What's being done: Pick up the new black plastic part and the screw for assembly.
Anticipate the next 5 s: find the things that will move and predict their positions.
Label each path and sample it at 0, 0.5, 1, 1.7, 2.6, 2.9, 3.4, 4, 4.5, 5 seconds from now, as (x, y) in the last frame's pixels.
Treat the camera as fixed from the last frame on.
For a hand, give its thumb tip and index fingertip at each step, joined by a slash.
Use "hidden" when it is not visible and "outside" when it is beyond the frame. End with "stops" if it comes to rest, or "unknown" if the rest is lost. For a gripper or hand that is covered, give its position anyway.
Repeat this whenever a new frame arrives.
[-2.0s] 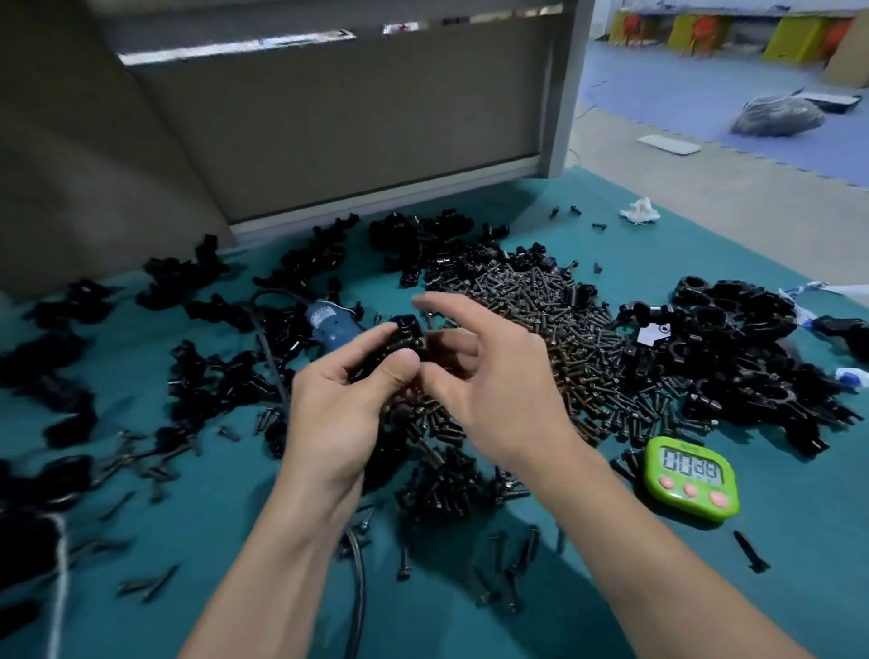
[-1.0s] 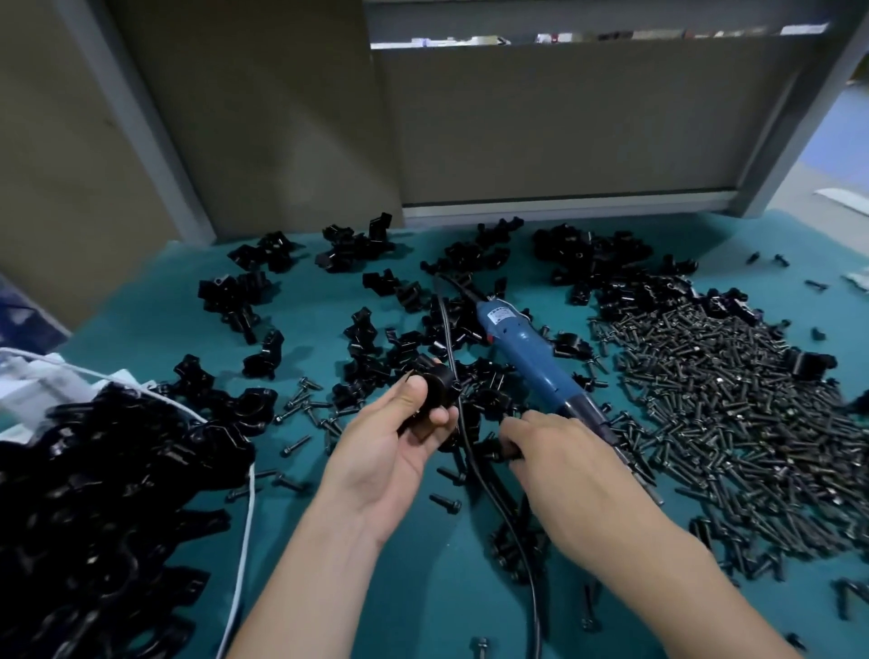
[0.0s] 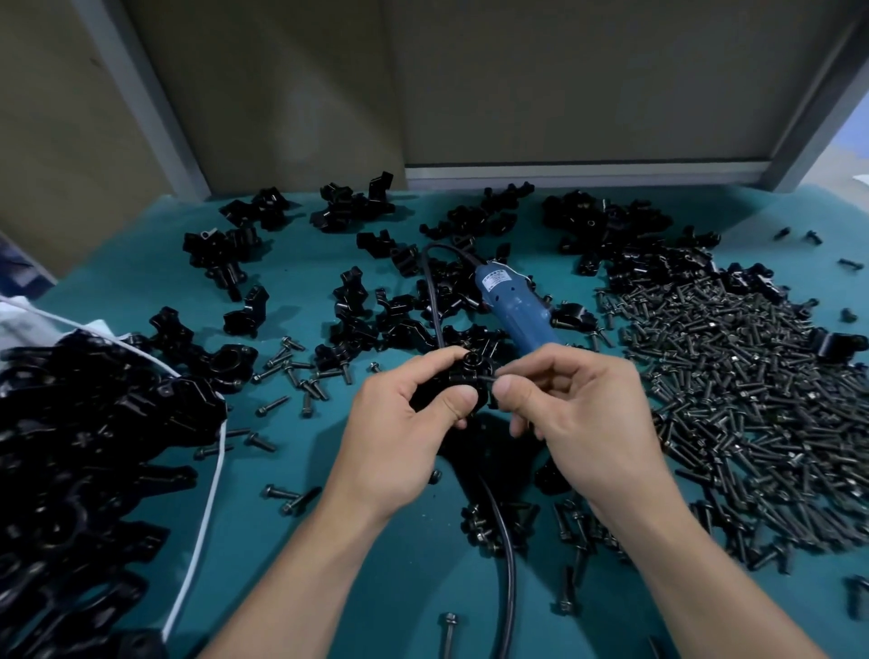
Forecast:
black plastic clamp: (456, 383) (458, 393) (456, 388) (453, 390) (451, 386) (451, 393) (416, 366) (401, 361) (400, 351) (406, 355)
dark metal screw: (485, 379) (481, 379) (484, 381) (480, 383) (476, 384) (471, 390) (423, 350) hidden hidden hidden
left hand: (472, 388)/(475, 346) (482, 396)/(499, 359) (469, 393)/(478, 353) (469, 395)/(474, 353) (478, 392)/(467, 350) (473, 401)/(467, 357) (436, 366)/(435, 341) (401, 336)/(409, 341) (420, 359)/(423, 346) (431, 370)/(427, 356)
right hand: (488, 383)/(495, 380) (490, 362)/(508, 425) (491, 378)/(487, 390) (489, 378)/(489, 409) (482, 383)/(493, 405) (480, 381)/(495, 418) (505, 402)/(500, 417) (474, 461)/(476, 457) (451, 464)/(462, 463) (421, 465)/(447, 445)

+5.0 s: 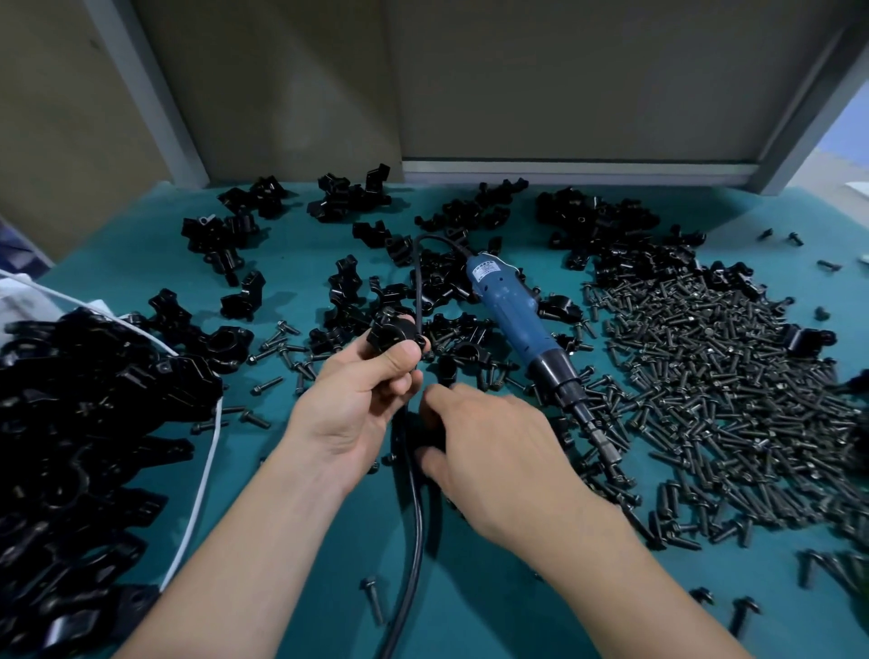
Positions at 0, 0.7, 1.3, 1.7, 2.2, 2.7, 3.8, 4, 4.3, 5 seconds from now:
black plastic clamp: (396, 337) (429, 355) (431, 359) (431, 366) (432, 367) (424, 346) (388, 352) (391, 351) (403, 338) (440, 354)
dark metal screw: hidden (426, 329) (426, 340) (428, 349) (430, 351) (425, 325) hidden hidden hidden (443, 333)
dark metal screw: hidden (475, 361) (471, 370) (469, 374) (467, 368) (517, 345) hidden hidden hidden hidden
dark metal screw: hidden hidden hidden hidden hidden hidden (513, 371) (520, 381) (500, 363) (478, 364)
left hand: (420, 351)/(416, 339) (456, 382)/(459, 335) (465, 388)/(462, 340) (467, 393)/(457, 341) (466, 397)/(463, 346) (459, 380)/(454, 346) (393, 330)/(415, 333) (397, 332)/(411, 333) (421, 348)/(427, 342) (461, 378)/(477, 355)
right hand: (408, 442)/(433, 423) (484, 365)/(480, 358) (481, 363)/(481, 359) (474, 369)/(476, 373) (471, 354)/(479, 387) (522, 354)/(522, 336) (540, 397)/(517, 376) (551, 372)/(529, 380) (516, 356)/(502, 353) (490, 358)/(489, 360)

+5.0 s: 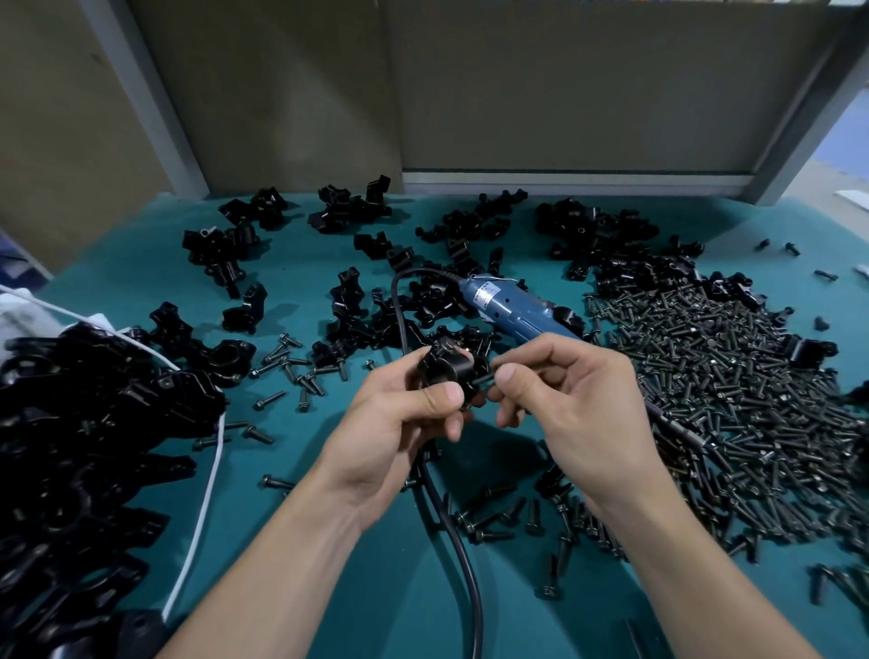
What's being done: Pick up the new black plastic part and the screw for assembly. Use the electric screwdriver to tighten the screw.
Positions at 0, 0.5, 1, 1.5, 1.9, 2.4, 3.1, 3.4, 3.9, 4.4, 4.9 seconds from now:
black plastic clamp: (447, 370) (449, 386) (445, 386) (448, 383) (364, 347) (359, 348) (402, 366) (402, 366) (393, 372) stops
blue electric screwdriver: (532, 321) (532, 321) (532, 321) (532, 321) (524, 310) (617, 153) (611, 230) (606, 242) stops
dark metal screw: (449, 348) (453, 366) (448, 366) (451, 365) (360, 325) (357, 331) (401, 350) (401, 351) (393, 355) stops
dark metal screw: (485, 379) (482, 381) (477, 387) (478, 387) hidden hidden (430, 364) (432, 365) (424, 368) stops
left hand: (468, 393)/(483, 370) (483, 415)/(486, 379) (481, 413)/(484, 380) (480, 413)/(484, 383) (397, 356)/(392, 346) (386, 350)/(369, 333) (432, 381)/(407, 341) (434, 388)/(423, 361) (423, 392)/(405, 352) (426, 385)/(394, 342) (426, 385)/(397, 341)
right hand: (496, 372)/(496, 375) (488, 369)/(504, 420) (483, 376)/(490, 409) (484, 389)/(491, 420) (531, 353)/(547, 309) (579, 216)/(598, 198) (559, 237)/(576, 244) (554, 243)/(573, 250) (545, 239)/(565, 246) (542, 242)/(562, 249) (539, 244)/(561, 250)

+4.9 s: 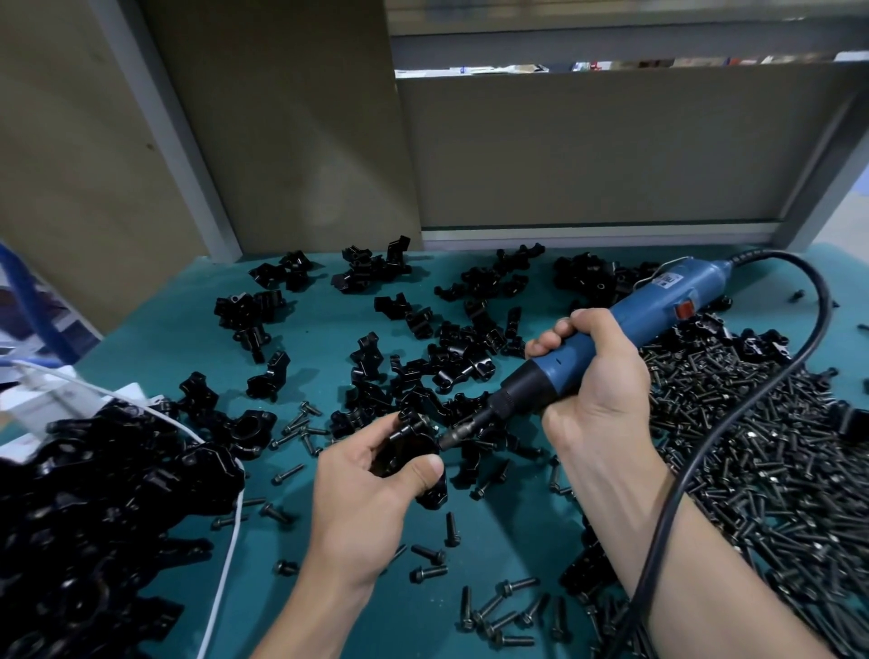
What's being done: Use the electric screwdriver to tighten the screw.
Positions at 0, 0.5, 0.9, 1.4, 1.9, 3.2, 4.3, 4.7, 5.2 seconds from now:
black plastic clamp: (406, 444) (405, 445) (416, 448) (418, 451) (432, 456) (414, 463) (422, 465) (432, 462) (444, 463)
blue electric screwdriver: (615, 336) (610, 336) (607, 323) (629, 317) (620, 324) (599, 341) (601, 333) (613, 316) (623, 325)
dark metal screw: (409, 428) (408, 427) (410, 429) (410, 433) (426, 439) (411, 446) (417, 449) (426, 443) hidden
dark metal screw: (436, 443) (434, 445) (442, 460) hidden hidden hidden hidden hidden hidden
left hand: (443, 463)/(414, 415) (446, 458)/(432, 412) (453, 460)/(441, 472) (437, 473)/(432, 483) (456, 476)/(457, 465) (450, 475)/(444, 435) (455, 474)/(440, 497) (463, 470)/(449, 496) (470, 469)/(458, 502)
right hand: (555, 318)/(577, 324) (551, 321)/(572, 326) (554, 313)/(571, 308) (586, 294)/(594, 284) (574, 298)/(590, 297) (545, 316)/(564, 320) (552, 311)/(569, 316) (565, 304)/(574, 292) (580, 308)/(586, 296)

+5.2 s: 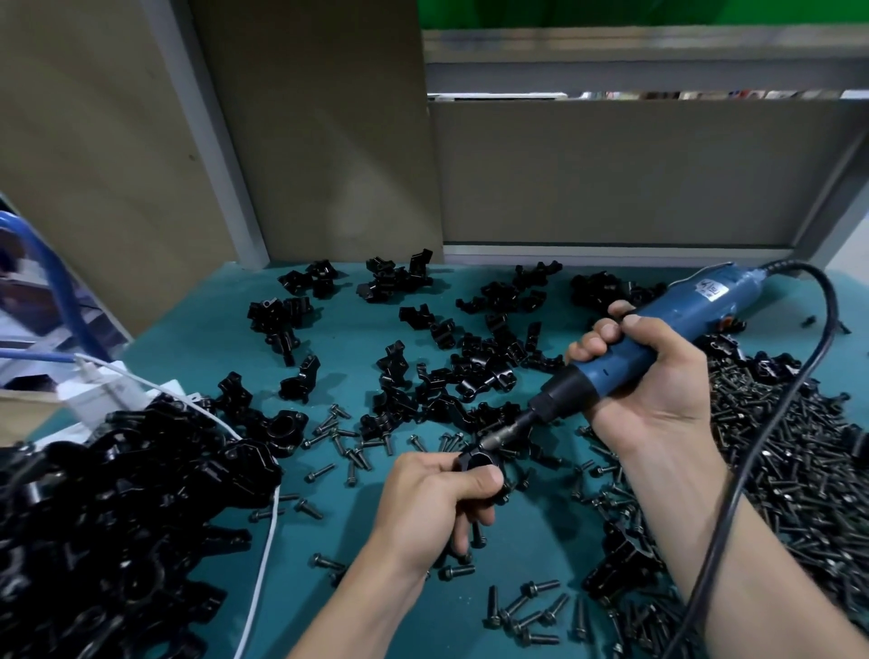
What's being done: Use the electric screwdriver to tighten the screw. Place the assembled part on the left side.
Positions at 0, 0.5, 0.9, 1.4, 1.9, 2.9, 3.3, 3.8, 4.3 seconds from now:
black plastic clamp: (475, 466) (447, 452) (441, 428) (421, 425) (410, 433) (663, 574) (746, 632) (340, 504) outside
blue electric screwdriver: (649, 342) (649, 343) (641, 350) (604, 365) (608, 416) (612, 449) stops
left hand: (500, 473)/(489, 504) (415, 419)/(450, 452) (413, 411)/(427, 457) (394, 412)/(427, 423) (437, 452)/(407, 374) (692, 561)/(677, 501) (742, 611)/(767, 602) (288, 527)/(309, 477) outside
right hand: (607, 324)/(613, 314) (610, 320)/(614, 310) (615, 319)/(617, 312) (579, 355)/(585, 351) (581, 434)/(632, 407) (683, 574)/(661, 558) (752, 653)/(719, 645) (338, 538)/(334, 514) outside

